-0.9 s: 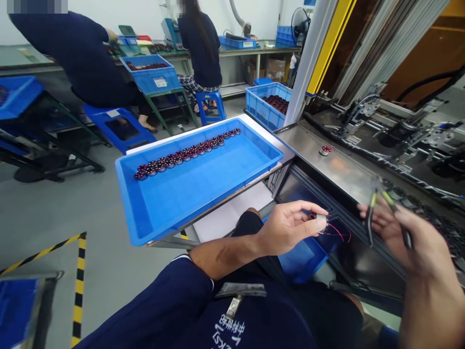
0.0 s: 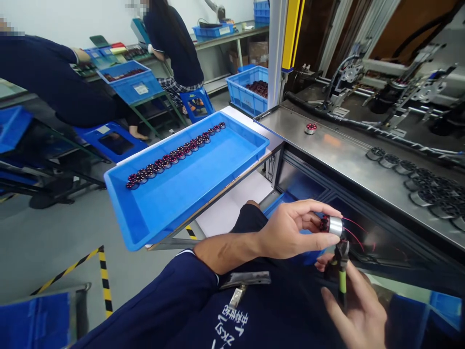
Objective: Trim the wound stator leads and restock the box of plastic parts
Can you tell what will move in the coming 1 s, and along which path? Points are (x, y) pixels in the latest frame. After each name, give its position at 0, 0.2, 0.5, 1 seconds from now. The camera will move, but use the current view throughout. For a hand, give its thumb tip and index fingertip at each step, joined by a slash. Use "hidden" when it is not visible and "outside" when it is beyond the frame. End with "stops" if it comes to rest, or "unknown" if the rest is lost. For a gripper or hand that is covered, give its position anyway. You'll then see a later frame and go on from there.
left hand: (341, 245)/(344, 219) (340, 244)/(341, 219) (338, 244)/(339, 221) (332, 239)/(337, 229)

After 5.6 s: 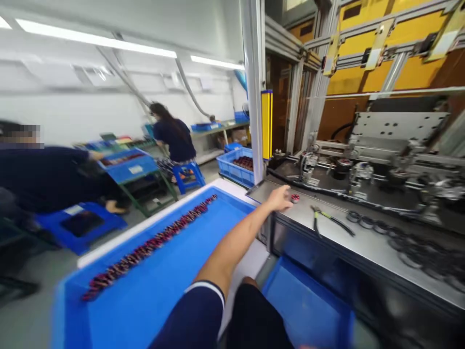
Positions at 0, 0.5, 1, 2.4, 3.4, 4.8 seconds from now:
red-wound metal stator: (294, 198) (356, 317) outside outside outside outside
left hand: (294, 206)/(293, 189) (360, 328)/(352, 279) outside outside/(370, 312) outside outside/(391, 348)

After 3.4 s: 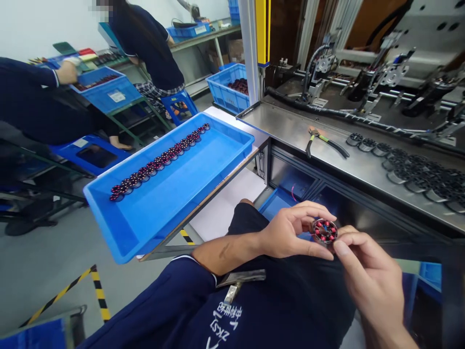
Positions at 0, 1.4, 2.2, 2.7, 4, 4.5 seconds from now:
red-wound metal stator: (325, 231) (322, 229) (320, 229) (322, 233) (329, 240) (333, 237)
left hand: (331, 273)/(337, 223) (326, 248)/(331, 222) (328, 251)/(332, 224) (327, 258)/(335, 231) (340, 269)/(345, 239) (349, 264)/(342, 229)
right hand: (335, 242)/(336, 250) (342, 223)/(338, 226) (337, 238)/(340, 239) (333, 249)/(341, 238) unknown

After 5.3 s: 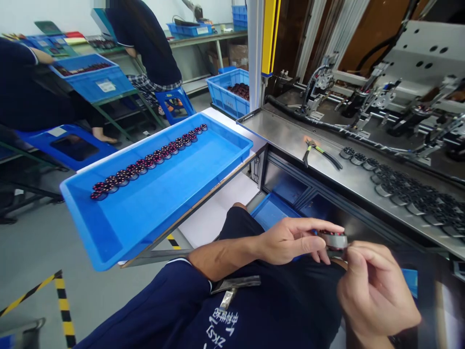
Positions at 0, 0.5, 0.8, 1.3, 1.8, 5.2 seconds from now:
red-wound metal stator: (334, 240) (337, 250) (336, 246) (334, 249) (334, 251) (339, 249)
left hand: (327, 246)/(347, 237) (329, 257)/(329, 240) (341, 271)/(329, 238) (340, 282)/(337, 237) (340, 278)/(339, 244) (332, 244)/(349, 274)
right hand: (347, 248)/(345, 253) (351, 255)/(347, 261) (353, 252)/(349, 257) (334, 241)/(332, 246) (333, 242)/(332, 248) unknown

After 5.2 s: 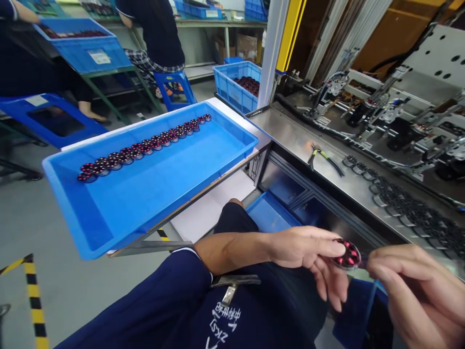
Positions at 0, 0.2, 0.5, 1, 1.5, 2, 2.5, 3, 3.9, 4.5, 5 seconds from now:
red-wound metal stator: (347, 255) (345, 247) (342, 265) (351, 258) (340, 232) (351, 251) (353, 264) (348, 259) (324, 236) (296, 214) (313, 225)
green and black cutting pliers: (320, 157) (320, 157) (320, 157) (320, 157) (320, 157) (320, 157) (320, 157) (320, 157) (320, 157) (319, 157) (334, 171)
left hand: (342, 250)/(353, 279) (342, 276)/(343, 232) (347, 235)/(356, 291) (355, 284)/(348, 237) (348, 259)/(339, 226) (346, 278)/(350, 244) (367, 303)/(360, 252) (357, 294)/(363, 256) (331, 257)/(335, 232) (304, 236)/(305, 207) (322, 249)/(323, 217)

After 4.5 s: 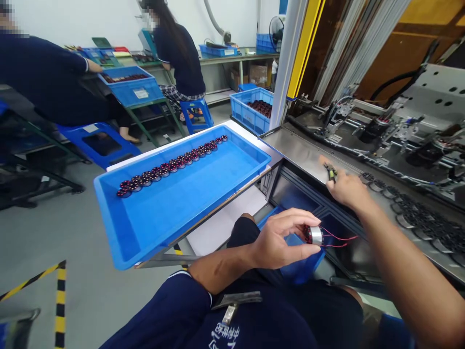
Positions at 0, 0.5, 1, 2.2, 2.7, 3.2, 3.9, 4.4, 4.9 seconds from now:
red-wound metal stator: (313, 235) (331, 246) (335, 245) (342, 254) (343, 260) (347, 266) (348, 263) (349, 265) (346, 262)
green and black cutting pliers: (332, 174) (349, 188) (349, 301) (352, 295) (353, 298) (354, 294) (365, 290) (365, 314) (363, 308)
left hand: (322, 258)/(322, 228) (343, 274)/(342, 239) (346, 268)/(343, 240) (349, 266)/(353, 252) (349, 274)/(354, 260) (353, 282)/(360, 268) (353, 289)/(365, 259) (343, 273)/(361, 264) (341, 274)/(362, 257)
right hand: (329, 182)/(335, 177) (350, 193)/(356, 186) (335, 316)/(341, 288) (341, 310)/(347, 280) (341, 312)/(349, 285) (340, 304)/(355, 278) (353, 311)/(364, 279) outside/(352, 308) (360, 348)/(347, 304)

